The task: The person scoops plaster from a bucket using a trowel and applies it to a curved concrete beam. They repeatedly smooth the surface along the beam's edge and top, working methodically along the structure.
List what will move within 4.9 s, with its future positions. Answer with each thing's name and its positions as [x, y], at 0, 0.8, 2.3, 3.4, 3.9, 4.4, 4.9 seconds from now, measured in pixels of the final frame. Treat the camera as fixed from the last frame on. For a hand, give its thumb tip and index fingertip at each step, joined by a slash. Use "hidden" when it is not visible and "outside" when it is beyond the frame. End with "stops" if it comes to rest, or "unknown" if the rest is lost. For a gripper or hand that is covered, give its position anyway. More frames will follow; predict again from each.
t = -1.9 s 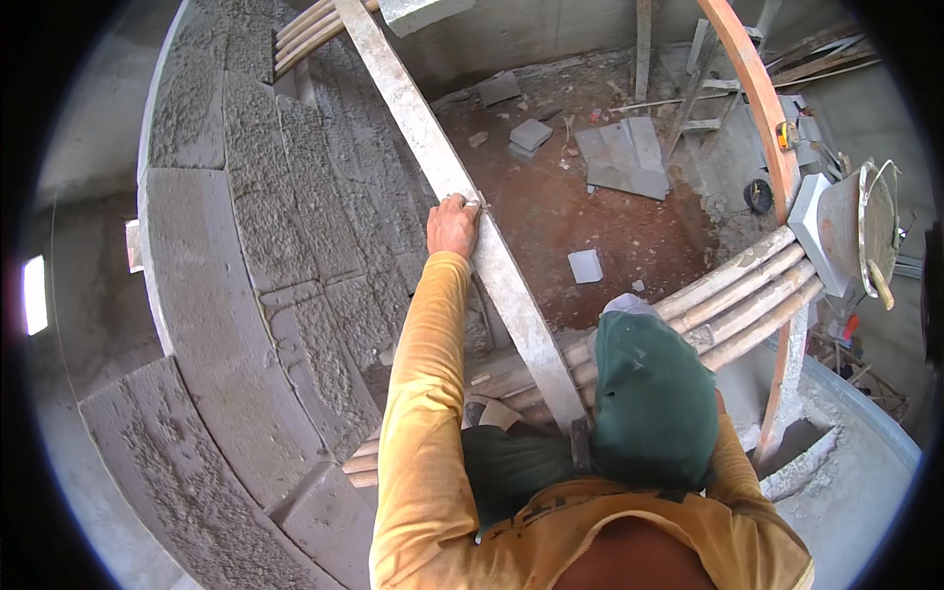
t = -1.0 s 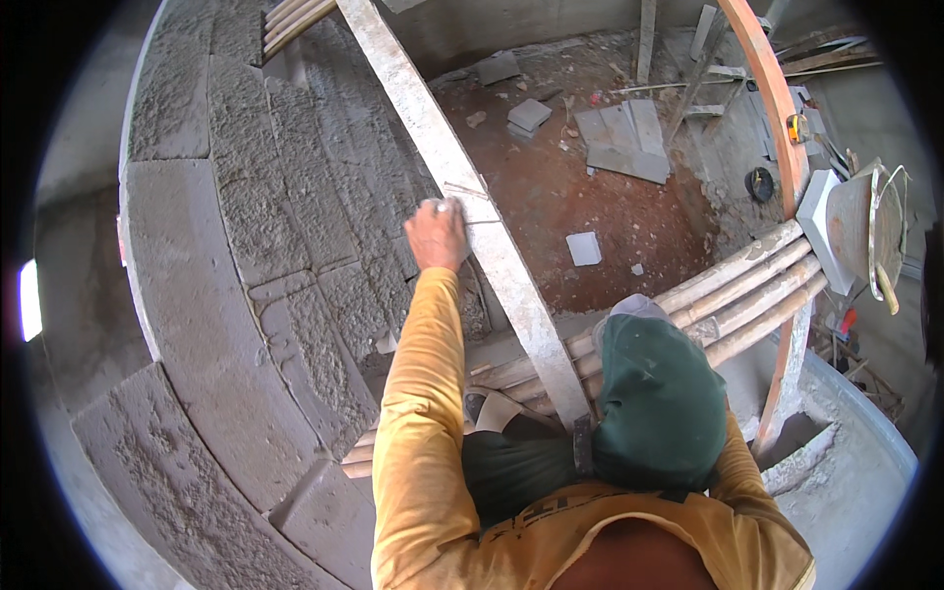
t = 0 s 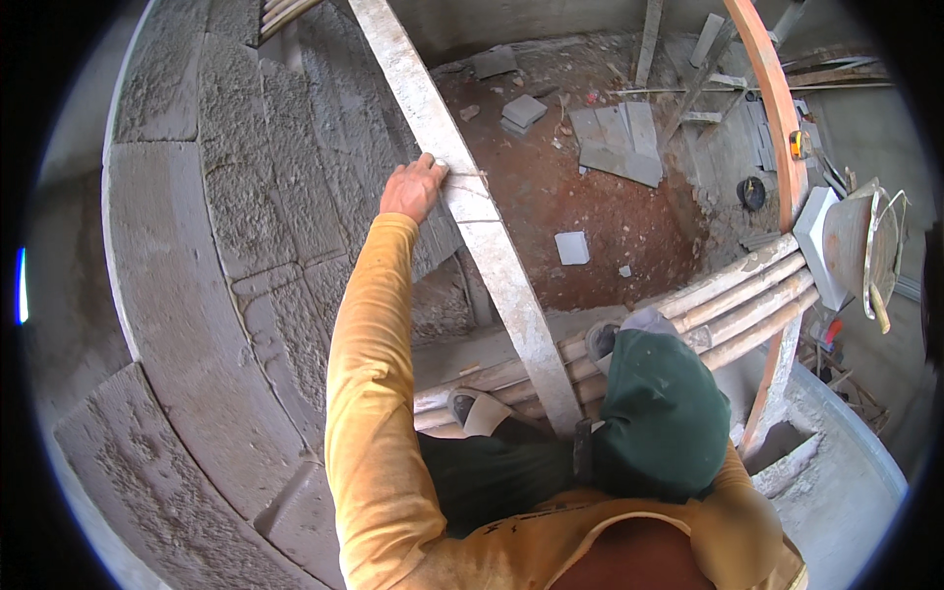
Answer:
small metal nail: [462, 174] hidden hidden outside stops
hatchet with metal handle: hidden [767, 231] outside outside outside outside outside
left hand: [434, 178]/[438, 174] [414, 565]/[424, 546] outside outside stops
right hand: [688, 390]/[689, 396] [795, 268]/[812, 269] outside outside outside outside outside

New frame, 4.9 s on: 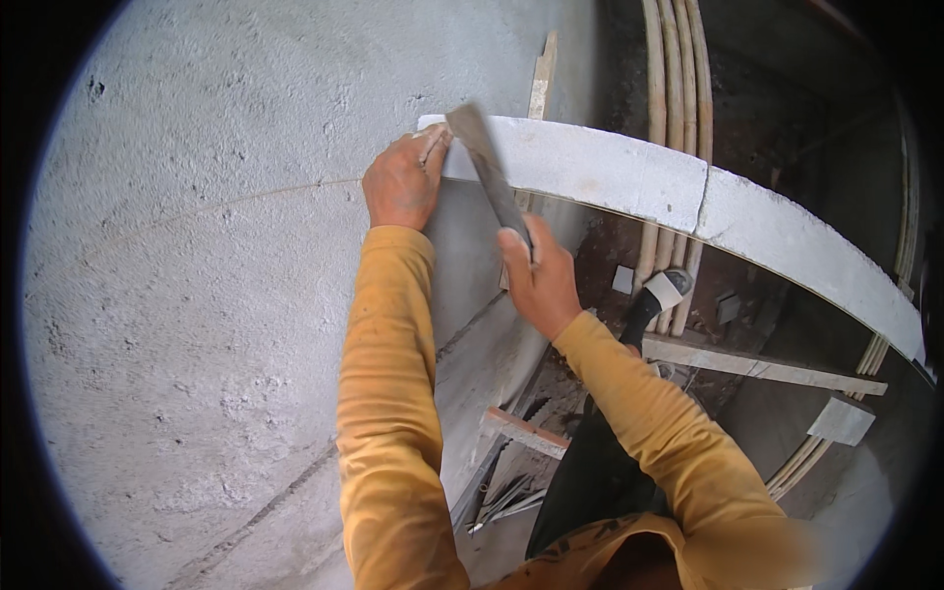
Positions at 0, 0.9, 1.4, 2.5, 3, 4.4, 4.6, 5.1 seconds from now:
hatchet with metal handle: [488, 162] [519, 162] [483, 156] [472, 156] [516, 144] [483, 141] [468, 148] [450, 150]
left hand: [444, 139]/[439, 133] [439, 149]/[426, 127] [446, 193]/[441, 166] [450, 199]/[444, 168] stops
right hand: [499, 241]/[509, 223] [517, 238]/[525, 222] [501, 229]/[511, 221] [477, 231]/[489, 232] [502, 219]/[504, 233] [478, 215]/[493, 224] [474, 221]/[490, 226] [468, 218]/[487, 225]

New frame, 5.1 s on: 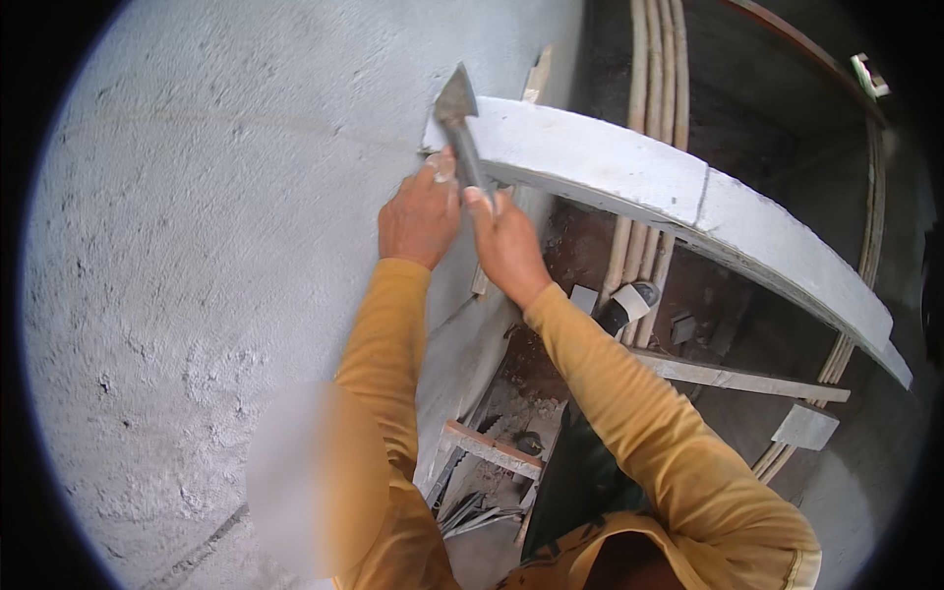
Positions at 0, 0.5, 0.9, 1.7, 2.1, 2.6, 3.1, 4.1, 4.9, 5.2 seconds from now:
hatchet with metal handle: [462, 130] [666, 353] [709, 494] [628, 499] [571, 498] [552, 481] [567, 451] hidden hidden hidden
plaster bucket with wire handle: hidden hidden hidden [578, 546] [578, 546] [578, 546] [578, 546] [583, 551] [804, 529] [841, 520]
trowel with wooden handle: hidden hidden hidden hidden [561, 526] [561, 526] [561, 526] [557, 537] [782, 518] [827, 509]
left hand: [453, 188]/[447, 151] [456, 193]/[442, 150] [635, 209]/[648, 139] [637, 200]/[648, 128] [782, 179]/[796, 118] [729, 411]/[761, 390] [685, 370]/[701, 347] [648, 425]/[658, 401] [733, 496]/[769, 427] [762, 475]/[807, 391]
right hand: [474, 199]/[487, 212] [663, 404]/[668, 392] [687, 514]/[688, 520] [604, 509]/[591, 516] [552, 497]/[535, 498] [549, 474]/[535, 469] [566, 439]/[554, 436] [559, 558]/[555, 552] [765, 563]/[770, 550] [818, 549]/[820, 531]

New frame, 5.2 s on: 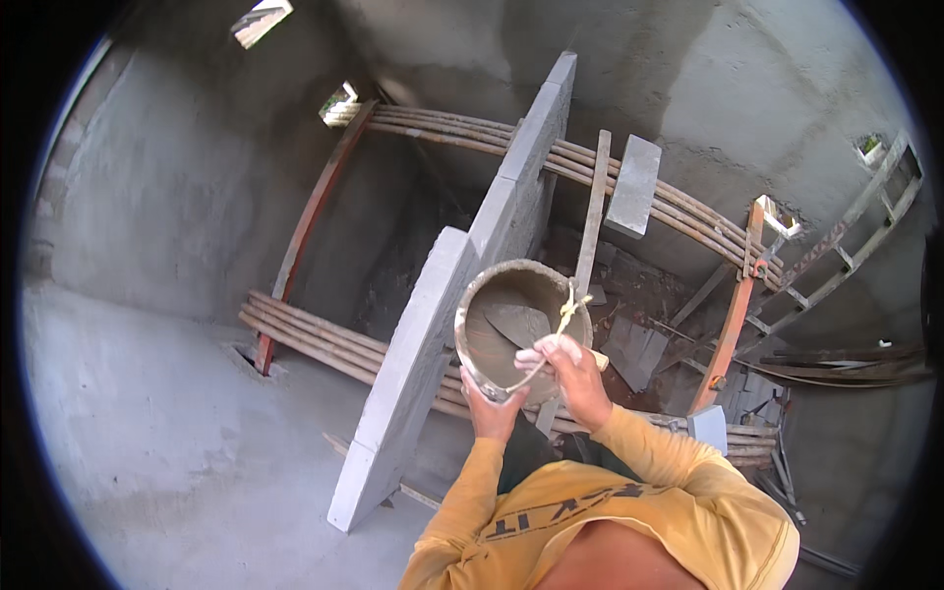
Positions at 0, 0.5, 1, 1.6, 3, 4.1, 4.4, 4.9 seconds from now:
plaster bucket with wire handle: [522, 330] [491, 373] [523, 389] [504, 389] [460, 390] [449, 398] [479, 402] [504, 420]
trowel with wooden handle: [534, 330] [508, 364] [542, 376] [518, 375] [472, 356] [487, 401] [471, 337] [515, 356]
left hand: [525, 391]/[461, 368] [501, 414]/[449, 403] [500, 389]/[476, 400] [466, 386]/[458, 398] [392, 374]/[379, 388] [357, 398]/[344, 410] [408, 367]/[388, 381] [431, 405]/[414, 420]
right hand: [552, 347]/[538, 349] [523, 338]/[510, 341] [504, 336]/[493, 342] [567, 387]/[579, 385] [533, 375]/[509, 356] [558, 389]/[523, 386] [533, 350]/[507, 338] [579, 365]/[568, 345]

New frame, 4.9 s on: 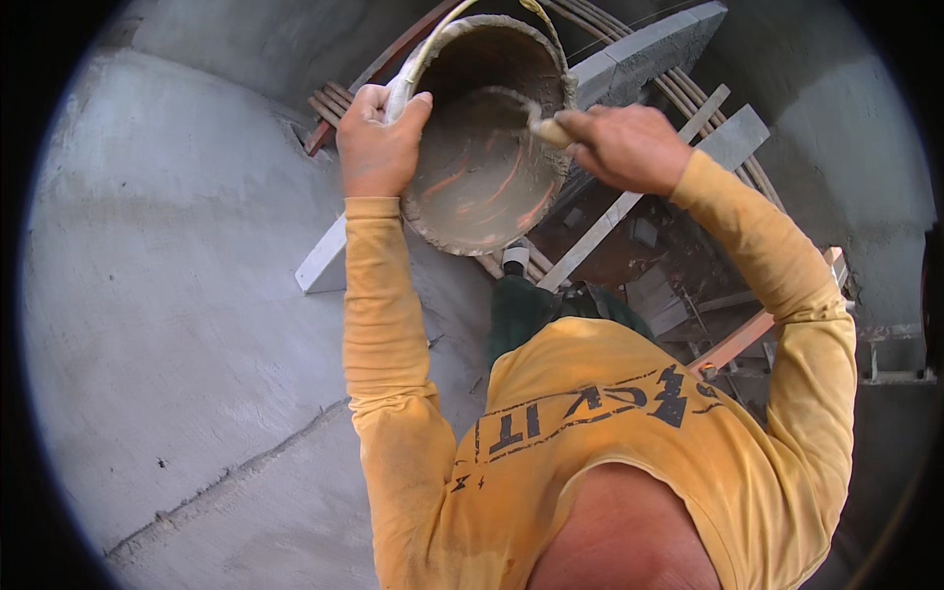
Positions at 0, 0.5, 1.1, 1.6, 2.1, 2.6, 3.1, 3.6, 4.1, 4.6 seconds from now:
plaster bucket with wire handle: [481, 136] [447, 174] [333, 263] [300, 281] [318, 360] [330, 377] [328, 375] [328, 369] [338, 393] [338, 386]
trowel with wooden handle: [524, 112] [482, 155] [535, 242] [448, 246] [611, 218] [615, 232] [596, 239] [478, 288] [337, 390] [320, 359]
left hand: [425, 96]/[405, 110] [388, 150]/[377, 167] [279, 288]/[279, 296] [258, 324]/[259, 333] [264, 404]/[264, 410] [268, 415]/[267, 419] [265, 407]/[267, 412] [273, 389]/[277, 402] [295, 414]/[294, 423] [300, 394]/[301, 405]
right hand: [579, 146]/[578, 128] [561, 200]/[542, 160] [602, 268]/[585, 237] [514, 245]/[523, 245] [650, 230]/[665, 228] [653, 242]/[668, 239] [640, 251]/[652, 247] [556, 322]/[558, 308] [390, 377]/[358, 371] [374, 335]/[345, 343]

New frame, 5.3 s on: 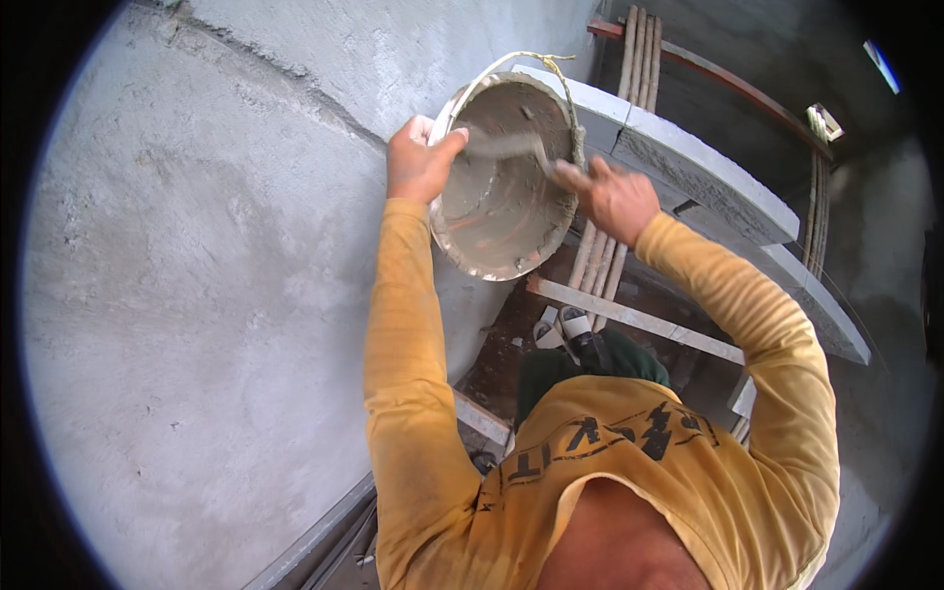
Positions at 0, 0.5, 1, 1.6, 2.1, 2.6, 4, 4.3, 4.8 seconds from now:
plaster bucket with wire handle: [504, 177] [505, 190] [494, 206] [491, 223] [504, 194] [517, 172] [543, 145] [552, 146] [536, 146]
trowel with wooden handle: [524, 149] [518, 168] [512, 229] [530, 244] [554, 215] [549, 176] [553, 140] [556, 165] [544, 184]
left hand: [465, 131]/[447, 139] [468, 139]/[450, 149] [456, 160]/[438, 168] [442, 183]/[426, 194] [453, 165]/[440, 176] [463, 149]/[452, 162] [508, 99]/[492, 106] [523, 103]/[509, 101] [485, 136]/[476, 142]
right hand: [587, 197]/[561, 169] [566, 217]/[549, 189] [562, 256]/[545, 231] [591, 302]/[575, 267] [612, 233]/[578, 215] [594, 205]/[582, 182] [593, 160]/[592, 160] [598, 189]/[594, 177] [609, 203]/[598, 204]

